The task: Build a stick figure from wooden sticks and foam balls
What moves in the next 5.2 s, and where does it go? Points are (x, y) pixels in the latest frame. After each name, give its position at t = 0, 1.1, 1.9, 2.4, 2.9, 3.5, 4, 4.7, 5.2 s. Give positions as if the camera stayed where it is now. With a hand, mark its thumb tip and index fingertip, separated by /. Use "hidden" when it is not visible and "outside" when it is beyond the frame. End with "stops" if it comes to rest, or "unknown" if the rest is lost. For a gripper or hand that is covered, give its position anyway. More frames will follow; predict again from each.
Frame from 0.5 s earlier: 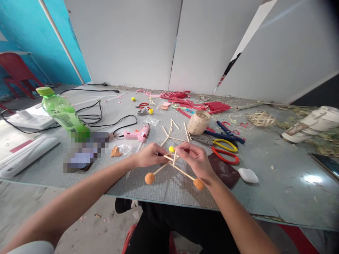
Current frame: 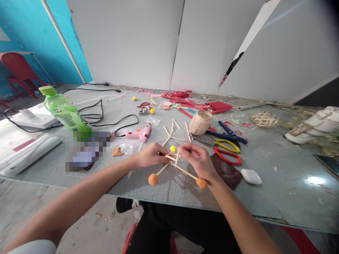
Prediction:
wooden stick figure with yellow and orange foam balls: (176, 162) (174, 166) (171, 166) (169, 172) (169, 173) (174, 168) (174, 169) (171, 170) (171, 170)
left hand: (173, 160)/(167, 165) (175, 165)/(163, 169) (174, 170)/(167, 173) (176, 179)/(165, 179) (176, 180)/(167, 180) (174, 170)/(167, 173) (175, 171)/(166, 175) (175, 175)/(169, 178) (177, 174)/(169, 177)
right hand: (179, 149)/(178, 152) (174, 155)/(171, 150) (179, 148)/(170, 147) (179, 166)/(170, 156) (176, 164)/(171, 162) (174, 154)/(170, 154) (173, 154)/(169, 154) (177, 153)/(172, 158) (179, 149)/(170, 153)

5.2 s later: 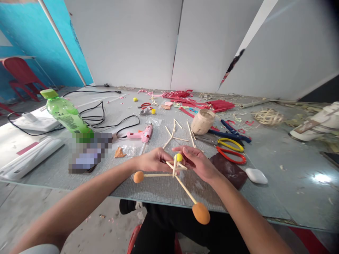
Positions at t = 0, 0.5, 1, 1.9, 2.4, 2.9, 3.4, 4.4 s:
left hand: (180, 176)/(173, 179) (180, 176)/(173, 178) (179, 175)/(176, 178) (179, 174)/(172, 176) (178, 171)/(171, 174) (178, 170)/(171, 174) (177, 170)/(169, 174) (176, 173)/(170, 174)
right hand: (182, 149)/(173, 154) (181, 152)/(172, 155) (175, 159)/(171, 158) (182, 150)/(178, 152) (181, 152)/(179, 153) (182, 153)/(178, 153) (181, 152)/(180, 154) (180, 152)/(176, 153)

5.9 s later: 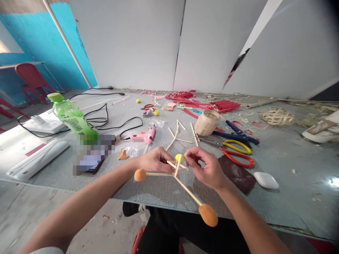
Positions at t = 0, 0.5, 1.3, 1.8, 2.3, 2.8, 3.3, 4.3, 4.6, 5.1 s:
left hand: (179, 174)/(173, 177) (180, 175)/(171, 177) (179, 174)/(172, 177) (179, 175)/(173, 177) (180, 175)/(170, 177) (180, 177)/(172, 179) (178, 178)/(171, 179) (179, 173)/(168, 173) (178, 172)/(164, 172) (179, 172)/(165, 172)
right hand: (185, 158)/(185, 159) (185, 158)/(185, 159) (185, 158)/(185, 159) (185, 159)/(185, 159) (191, 150)/(189, 149) (187, 160)/(177, 156) (182, 165)/(176, 160) (190, 159)/(192, 155) (190, 162)/(194, 159) (189, 162)/(193, 159)

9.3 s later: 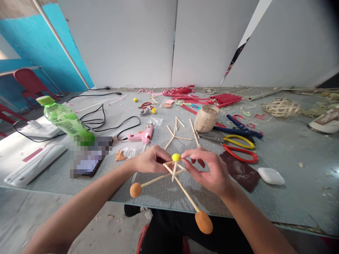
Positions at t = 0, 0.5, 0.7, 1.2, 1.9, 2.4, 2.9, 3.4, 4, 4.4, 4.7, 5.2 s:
wooden stick figure with yellow and orange foam balls: (174, 171) (174, 171) (174, 171) (172, 174) (171, 175) (172, 175) (175, 166) (174, 175) (174, 175) (173, 172) (169, 141) (164, 111)
left hand: (176, 173)/(163, 173) (177, 171)/(164, 173) (176, 172)/(165, 174) (179, 177)/(169, 180) (178, 177)/(167, 180) (180, 177)/(169, 181) (177, 170)/(173, 173) (176, 180)/(174, 183) (176, 180)/(174, 182) (178, 174)/(170, 179) (170, 139)/(165, 145) (165, 107)/(163, 115)
right hand: (185, 162)/(189, 159) (186, 163)/(190, 159) (185, 161)/(186, 149) (180, 166)/(172, 154) (181, 165)/(175, 156) (182, 164)/(174, 156) (182, 152)/(174, 147) (179, 166)/(172, 159) (177, 167)/(171, 160) (185, 151)/(174, 144) (197, 137)/(190, 142) (188, 143)/(184, 149)

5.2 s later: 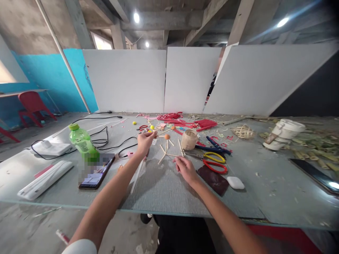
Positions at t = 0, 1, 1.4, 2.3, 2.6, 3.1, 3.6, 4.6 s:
wooden stick figure with yellow and orange foam balls: (158, 134) (167, 144) stops
left hand: (158, 131)/(157, 137) (161, 142)/(161, 145) stops
right hand: (175, 157)/(173, 163) (169, 167)/(172, 174) stops

